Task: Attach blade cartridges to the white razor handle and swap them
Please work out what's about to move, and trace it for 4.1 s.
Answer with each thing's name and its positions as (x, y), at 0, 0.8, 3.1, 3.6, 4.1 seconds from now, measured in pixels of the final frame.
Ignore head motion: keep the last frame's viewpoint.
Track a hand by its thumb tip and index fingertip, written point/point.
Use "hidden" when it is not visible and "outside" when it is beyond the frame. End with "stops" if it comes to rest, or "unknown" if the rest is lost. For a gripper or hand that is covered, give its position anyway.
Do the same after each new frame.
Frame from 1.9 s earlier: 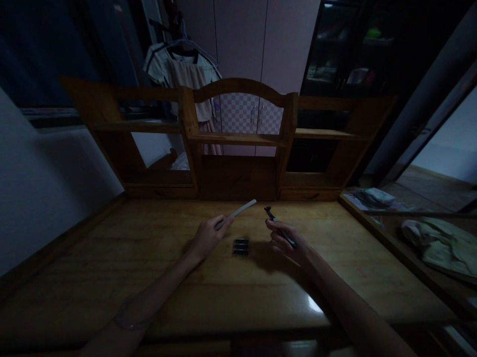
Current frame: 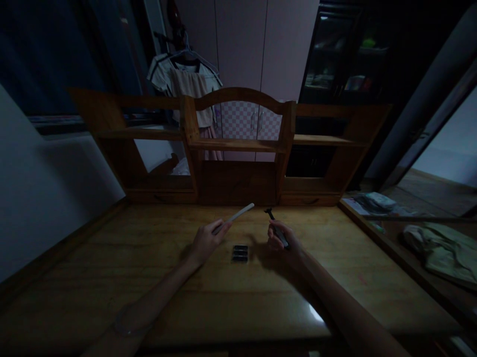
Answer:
white cleaning brush: (233, 218) (234, 217) (236, 221) (243, 222) (241, 222)
white and black razor handle: (277, 229) (277, 233) (272, 235) stops
right hand: (272, 221)/(273, 236) (270, 227)/(275, 240) (268, 224)/(263, 234) unknown

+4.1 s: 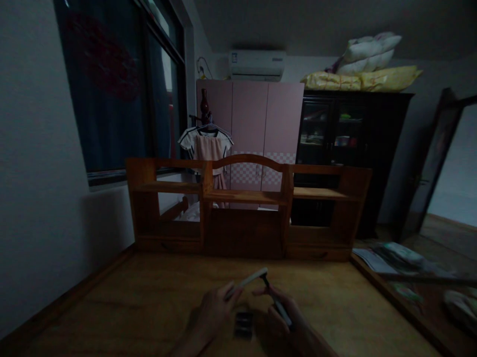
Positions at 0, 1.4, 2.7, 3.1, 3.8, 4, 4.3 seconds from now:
right hand: (277, 293)/(260, 297) (270, 290)/(271, 307) (270, 290)/(268, 307) (270, 289)/(268, 304) (266, 294)/(264, 307) (266, 295)/(268, 309) (266, 295)/(271, 310)

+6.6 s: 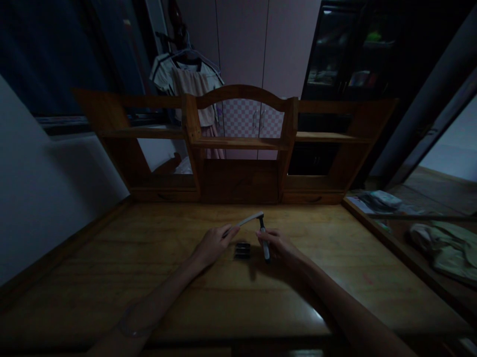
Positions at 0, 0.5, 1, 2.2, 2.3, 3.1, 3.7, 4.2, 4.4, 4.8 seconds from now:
white and black razor handle: (265, 240) (267, 239) (268, 241) (269, 237) (269, 237) (270, 236) (270, 236) (273, 230) stops
right hand: (258, 233)/(263, 244) (260, 232)/(265, 243) (260, 232)/(264, 243) (261, 230)/(265, 240) (261, 230)/(265, 241) (263, 227)/(267, 239) (262, 229)/(267, 241) (265, 224)/(270, 235) (266, 224)/(269, 239) (263, 229)/(268, 241)

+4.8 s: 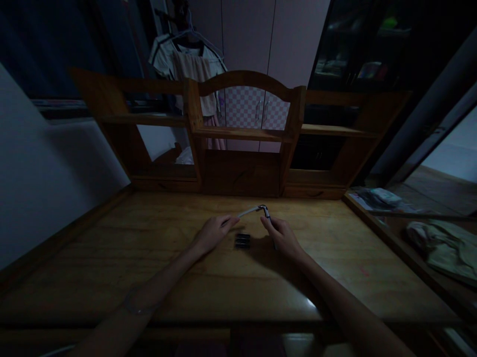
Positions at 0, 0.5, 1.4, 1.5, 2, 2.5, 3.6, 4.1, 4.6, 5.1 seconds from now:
white cleaning brush: (241, 215) (241, 211) (226, 208) (213, 215) (198, 254) (202, 247) stops
white and black razor handle: (271, 223) (271, 220) (271, 221) (272, 222) (274, 221) (269, 220) (267, 224) (274, 219) (266, 222) (264, 231)
dark blade cartridge: (242, 246) (242, 246) (242, 246) (242, 246) (242, 246) (242, 246) (244, 244) (243, 231) (242, 220) (247, 226)
left hand: (237, 218)/(238, 224) (237, 218)/(233, 227) (221, 218)/(223, 221) (213, 221)/(214, 227) (216, 225)/(212, 230) (243, 246)/(245, 240) (244, 247)/(244, 244) (246, 238)/(245, 238) (239, 220)/(241, 220) (244, 226)/(245, 225)
right hand: (264, 220)/(268, 232) (267, 223)/(269, 228) (265, 223)/(267, 228) (266, 223)/(268, 229) (269, 223)/(271, 230) (265, 222)/(268, 230) (263, 226)/(268, 234) (268, 219)/(272, 228) (261, 222)/(260, 229) (256, 229)/(262, 240)

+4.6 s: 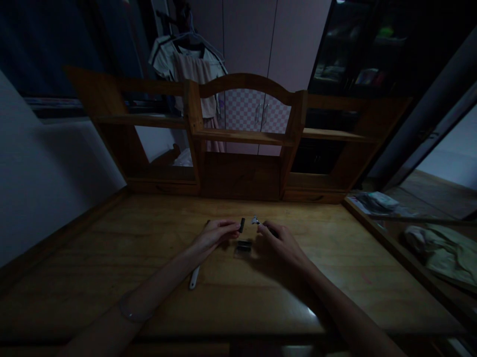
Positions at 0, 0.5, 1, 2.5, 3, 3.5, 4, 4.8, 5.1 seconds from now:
white and black razor handle: (268, 228) (265, 237) (262, 234) (264, 236) stops
dark blade cartridge: (242, 225) (247, 232) (248, 231) (247, 233) stops
left hand: (240, 226)/(241, 225) (244, 232)/(245, 231) (244, 231)/(247, 231) (246, 234)/(252, 228) (244, 236)/(251, 228) (243, 236)/(250, 227) (244, 236)/(250, 226) (247, 234)/(253, 225) (246, 237)/(249, 229)
right hand: (263, 228)/(261, 235) (257, 236)/(263, 246) (258, 233)/(263, 247) (256, 237)/(261, 250) (257, 239)/(259, 250) (257, 242)/(255, 249) (257, 242)/(256, 251) stops

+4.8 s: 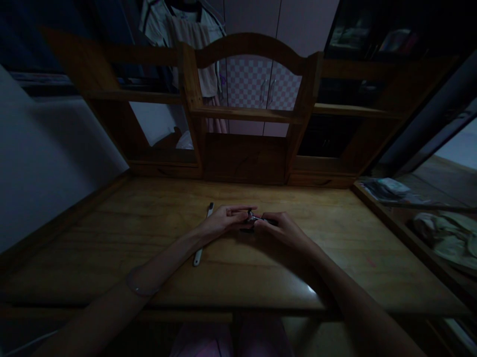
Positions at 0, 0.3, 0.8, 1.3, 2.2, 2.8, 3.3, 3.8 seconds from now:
dark blade cartridge: (250, 215) (249, 217) (247, 217) (248, 215) (246, 213) stops
left hand: (249, 216)/(256, 207) (248, 219)/(252, 212) (248, 216)/(253, 211) (248, 213)/(255, 211) (246, 213)/(252, 209) (240, 206)/(245, 206) (242, 210)/(245, 209) (242, 206)/(247, 210)
right hand: (259, 222)/(258, 230) (259, 222)/(261, 233) (261, 219)/(261, 229) (262, 218)/(262, 226) (261, 222)/(260, 221) (263, 217)/(262, 216) stops

